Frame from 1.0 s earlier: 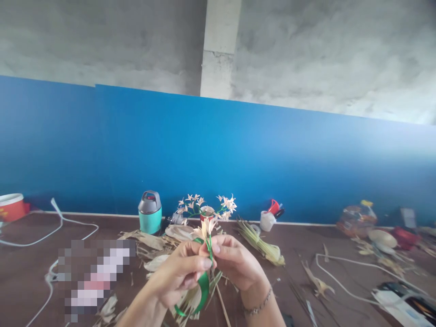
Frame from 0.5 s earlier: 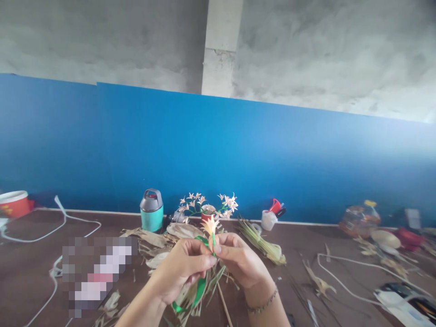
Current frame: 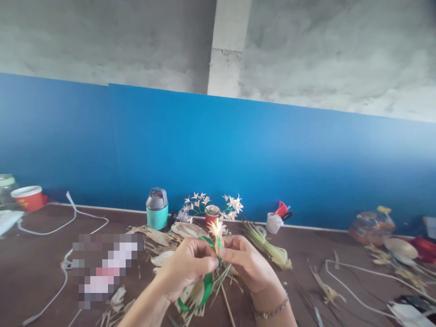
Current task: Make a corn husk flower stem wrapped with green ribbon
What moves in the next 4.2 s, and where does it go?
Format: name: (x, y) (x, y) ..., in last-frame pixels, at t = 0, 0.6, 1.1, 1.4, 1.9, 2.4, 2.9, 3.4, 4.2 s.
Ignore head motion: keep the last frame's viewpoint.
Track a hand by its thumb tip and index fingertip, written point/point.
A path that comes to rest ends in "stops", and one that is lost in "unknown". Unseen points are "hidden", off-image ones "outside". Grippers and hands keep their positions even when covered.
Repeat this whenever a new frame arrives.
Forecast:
left hand: (218, 264)/(213, 266) (217, 257)/(213, 266) (218, 252)/(209, 257) (221, 252)/(210, 258) (216, 253)/(214, 259) (213, 256)/(210, 262) (219, 255)/(209, 259) (218, 251)/(210, 257) (219, 256)/(214, 262)
right hand: (218, 250)/(217, 260) (213, 245)/(221, 254) (220, 242)/(218, 252) (218, 242)/(218, 251) (214, 240)/(218, 248) (213, 243)/(219, 250) (219, 246)/(217, 251) (218, 244)/(220, 250) (219, 249)/(222, 254)

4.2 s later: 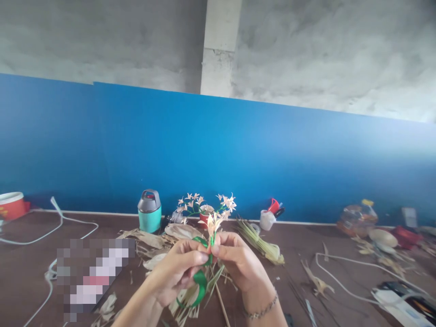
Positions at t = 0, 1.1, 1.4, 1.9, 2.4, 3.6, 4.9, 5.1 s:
corn husk flower on green stem: (213, 227) (206, 226) (208, 223) (208, 223) (210, 222) (206, 224) (205, 220) (207, 220)
green satin ribbon: (201, 284) (193, 288) (199, 281) (194, 283) (199, 253) (203, 284) (203, 282) (199, 284)
right hand: (211, 249)/(214, 254) (203, 245)/(208, 250) (209, 241)/(209, 250) (205, 240)/(213, 247) (204, 239)/(212, 245) (204, 244)/(213, 249) (204, 238)/(211, 248) (203, 239)/(211, 249)

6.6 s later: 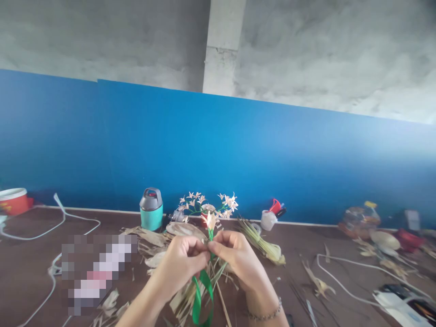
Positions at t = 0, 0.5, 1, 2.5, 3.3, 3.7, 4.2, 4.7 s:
corn husk flower on green stem: (211, 223) (212, 223) (215, 223) (198, 210) (184, 204) (181, 202) (183, 203) (190, 204)
green satin ribbon: (206, 283) (204, 285) (203, 289) (196, 275) (188, 274) (186, 274) (185, 270) (190, 275)
left hand: (211, 252)/(206, 262) (210, 255)/(202, 263) (215, 259)/(205, 263) (202, 239)/(192, 246) (188, 227)/(177, 237) (185, 225)/(175, 235) (186, 226)/(177, 236) (193, 230)/(185, 238)
right hand: (204, 241)/(214, 250) (204, 245)/(214, 251) (213, 248)/(212, 256) (235, 218)/(227, 222) unknown

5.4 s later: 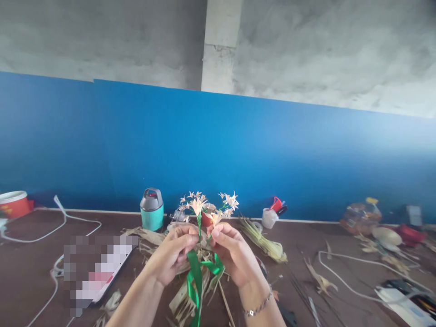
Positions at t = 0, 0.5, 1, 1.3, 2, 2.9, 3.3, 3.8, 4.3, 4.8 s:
corn husk flower on green stem: (198, 209) (201, 212) (201, 211) (204, 211) (208, 213) (210, 213) (212, 215) (207, 212) (204, 211) (214, 219)
green satin ribbon: (196, 274) (199, 275) (199, 275) (200, 276) (202, 282) (204, 282) (205, 283) (203, 279) (202, 274) (205, 286)
small corn husk flower: (215, 219) (215, 220) (218, 220) (208, 228) (205, 229) (211, 227) (210, 224) (222, 233) hidden hidden
left hand: (200, 236)/(194, 239) (205, 240)/(198, 244) (206, 239)/(197, 243) (209, 235)/(199, 245) (213, 242)/(202, 251) (215, 242)/(205, 251) (217, 244)/(206, 253) (213, 237)/(202, 248) (208, 240)/(199, 247) (214, 252)/(205, 255)
right hand: (212, 232)/(215, 235) (212, 233)/(215, 235) (214, 233)/(216, 236) (209, 239)/(204, 241) (209, 238)/(206, 237) (210, 239)/(211, 244) (211, 237)/(208, 237) (220, 242)/(221, 249) unknown

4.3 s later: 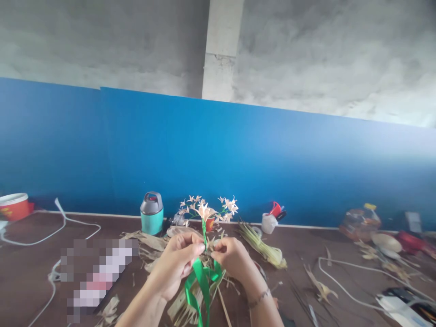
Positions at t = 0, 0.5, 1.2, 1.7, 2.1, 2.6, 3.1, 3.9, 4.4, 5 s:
corn husk flower on green stem: (204, 214) (214, 222) (206, 221) (209, 221) (208, 221) (211, 221) (212, 221) (216, 222) (202, 214) (197, 212)
green satin ribbon: (201, 278) (204, 290) (202, 291) (206, 289) (204, 289) (201, 294) (202, 292) (201, 292) (199, 282) (197, 278)
left hand: (208, 243)/(199, 250) (214, 256)/(205, 259) (212, 254)/(205, 261) (213, 255)/(205, 260) (212, 255)/(208, 264) (208, 256)/(208, 266) (212, 256)/(207, 260) (213, 254)/(212, 263) (204, 246)/(199, 253) (200, 240)/(194, 250)

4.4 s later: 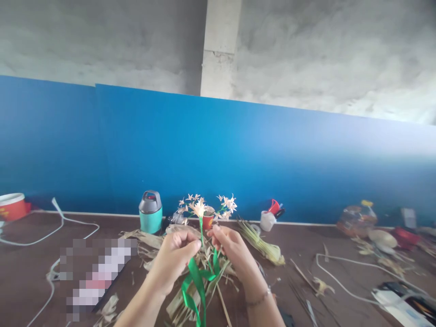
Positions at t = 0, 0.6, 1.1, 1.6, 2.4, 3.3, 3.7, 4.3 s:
corn husk flower on green stem: (200, 213) (196, 210) (203, 215) (205, 217) (212, 219) (210, 218) (218, 227) (215, 226)
green satin ribbon: (198, 280) (196, 276) (199, 283) (201, 284) (202, 287) (205, 286) (203, 298) (201, 296)
small corn husk flower: hidden (215, 226) (212, 221) (210, 221) (206, 224) (204, 223) (209, 233) (208, 233)
left hand: (202, 244)/(198, 251) (199, 239)/(193, 248) (206, 247)/(203, 254) (207, 250)/(204, 257) (211, 252)/(209, 260) (215, 249)/(207, 261) (216, 267)/(209, 268) (215, 265)/(205, 271)
right hand: (212, 229)/(211, 247) (214, 239)/(214, 247) (208, 235)/(210, 241) (205, 235)/(207, 240) (208, 240)/(220, 234) (211, 239)/(210, 242) (217, 254)/(215, 260) (212, 253)/(217, 257)

